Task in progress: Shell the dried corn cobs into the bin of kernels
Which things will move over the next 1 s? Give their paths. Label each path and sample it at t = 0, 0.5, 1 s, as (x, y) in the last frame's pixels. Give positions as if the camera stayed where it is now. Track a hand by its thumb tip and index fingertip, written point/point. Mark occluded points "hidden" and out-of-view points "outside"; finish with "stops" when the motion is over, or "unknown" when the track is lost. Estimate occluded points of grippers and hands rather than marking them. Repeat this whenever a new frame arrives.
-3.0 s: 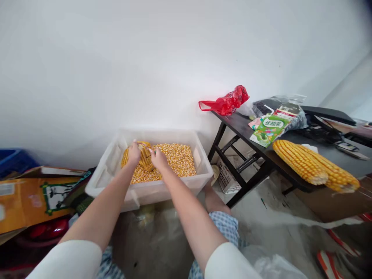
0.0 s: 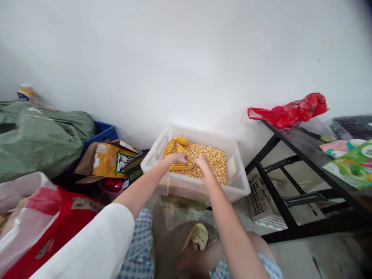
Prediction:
dried yellow corn cob: (181, 166) (183, 156) (181, 151)
small metal shelling tool: (192, 164) (200, 144) (191, 154)
left hand: (185, 164)/(187, 161) (189, 152)/(187, 151) (182, 138)/(182, 139)
right hand: (195, 157)/(195, 161) (197, 144)/(197, 149) (192, 153)/(189, 154)

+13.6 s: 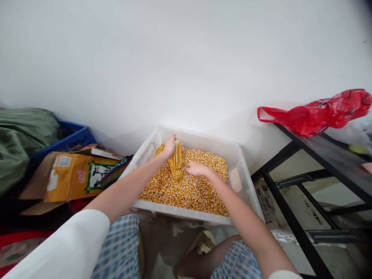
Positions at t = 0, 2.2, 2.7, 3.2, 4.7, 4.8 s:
right hand: (184, 170)/(187, 176) (183, 171)/(187, 177) (184, 169)/(187, 175) (187, 182)/(186, 184) (182, 168)/(183, 172) (181, 168)/(182, 172)

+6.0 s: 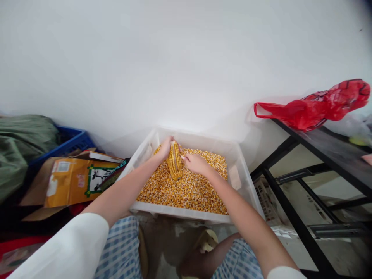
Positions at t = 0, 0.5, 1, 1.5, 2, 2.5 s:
right hand: (183, 158)/(185, 163) (186, 155)/(187, 158) (184, 157)/(186, 158) (189, 158)/(186, 157) (191, 159)/(185, 153) (189, 157)/(184, 153)

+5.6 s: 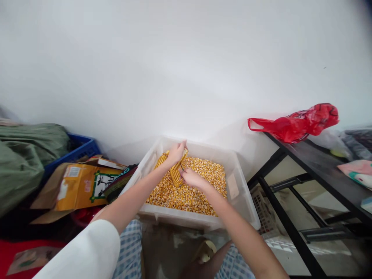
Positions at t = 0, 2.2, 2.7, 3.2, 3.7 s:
small metal shelling tool: (183, 168) hidden (190, 169) stops
left hand: (185, 141)/(188, 152) (190, 156)/(187, 155) unknown
right hand: (180, 171)/(181, 179) (186, 171)/(192, 177) (188, 169)/(189, 177) stops

